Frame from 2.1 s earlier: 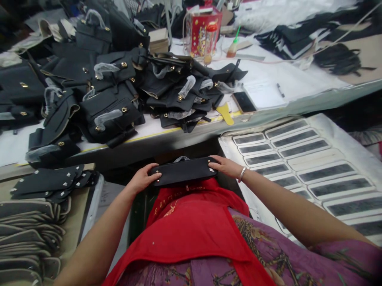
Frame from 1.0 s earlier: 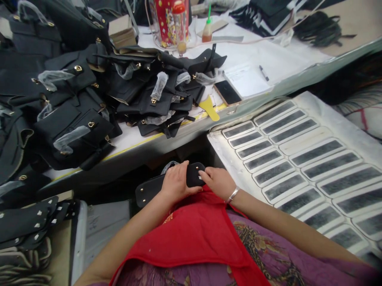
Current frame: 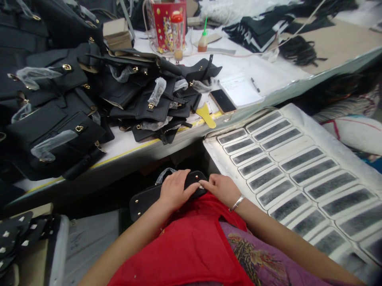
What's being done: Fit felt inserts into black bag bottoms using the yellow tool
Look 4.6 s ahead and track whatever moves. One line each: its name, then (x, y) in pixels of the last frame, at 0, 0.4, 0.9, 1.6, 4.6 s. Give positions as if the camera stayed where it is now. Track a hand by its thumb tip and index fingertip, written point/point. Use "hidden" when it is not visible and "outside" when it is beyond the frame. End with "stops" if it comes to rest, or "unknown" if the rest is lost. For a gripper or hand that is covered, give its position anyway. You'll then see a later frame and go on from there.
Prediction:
left hand: (198, 186)/(190, 172) (193, 190)/(187, 174) (190, 195)/(179, 181) (133, 205)/(135, 194) unknown
right hand: (200, 181)/(211, 188) (200, 186)/(207, 187) (200, 184)/(201, 175) (171, 186)/(172, 181) unknown

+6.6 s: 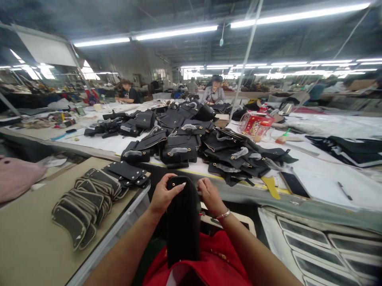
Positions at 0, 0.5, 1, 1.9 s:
black bag with studded bottom: (183, 222) (185, 225) (208, 229) (214, 235)
left hand: (184, 185)/(178, 179) (188, 185)/(182, 177) (203, 187)/(196, 188) (209, 187)/(209, 187)
right hand: (195, 183)/(195, 187) (191, 188)/(188, 191) (212, 185)/(206, 189) (211, 191)/(214, 198)

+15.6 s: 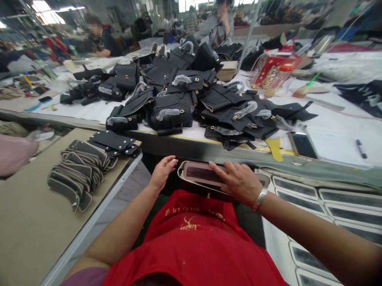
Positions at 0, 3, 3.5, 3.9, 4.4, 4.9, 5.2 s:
black bag shell with open bottom: (209, 181) (222, 188) (217, 189) (211, 187) (211, 185) (215, 186) (216, 186)
black lining insert with white-edged felt base: (206, 175) (225, 181) (217, 183) (211, 183) (212, 182) (214, 181) (216, 181)
left hand: (176, 161)/(176, 158) (202, 174)/(202, 161) (184, 169)/(180, 175) (184, 170)/(178, 176) (184, 171)/(177, 178) (183, 163)/(179, 178) (183, 169)/(179, 177)

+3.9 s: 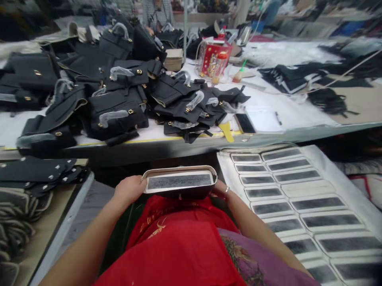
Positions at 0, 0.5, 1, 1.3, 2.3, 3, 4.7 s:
black bag shell with open bottom: (180, 185) (178, 183) (181, 183) (183, 182) (183, 182) (180, 181) (147, 172)
black lining insert with white-edged felt base: (179, 181) (178, 181) (180, 179) (182, 180) (182, 180) (181, 179) (147, 174)
left hand: (146, 179)/(142, 186) (146, 180)/(142, 189) (142, 171)/(143, 189) (144, 179)/(142, 189) (146, 177)/(143, 185) (158, 180)/(154, 185) (143, 182)/(142, 181)

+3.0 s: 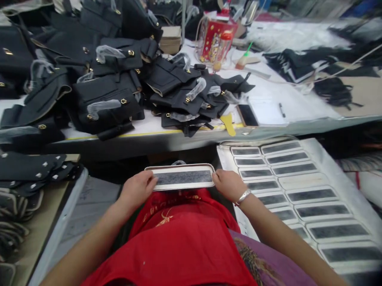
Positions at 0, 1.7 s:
black bag shell with open bottom: (180, 179) (144, 170)
black lining insert with white-edged felt base: (181, 177) (144, 172)
left hand: (156, 178)/(153, 183) (141, 181)/(139, 179)

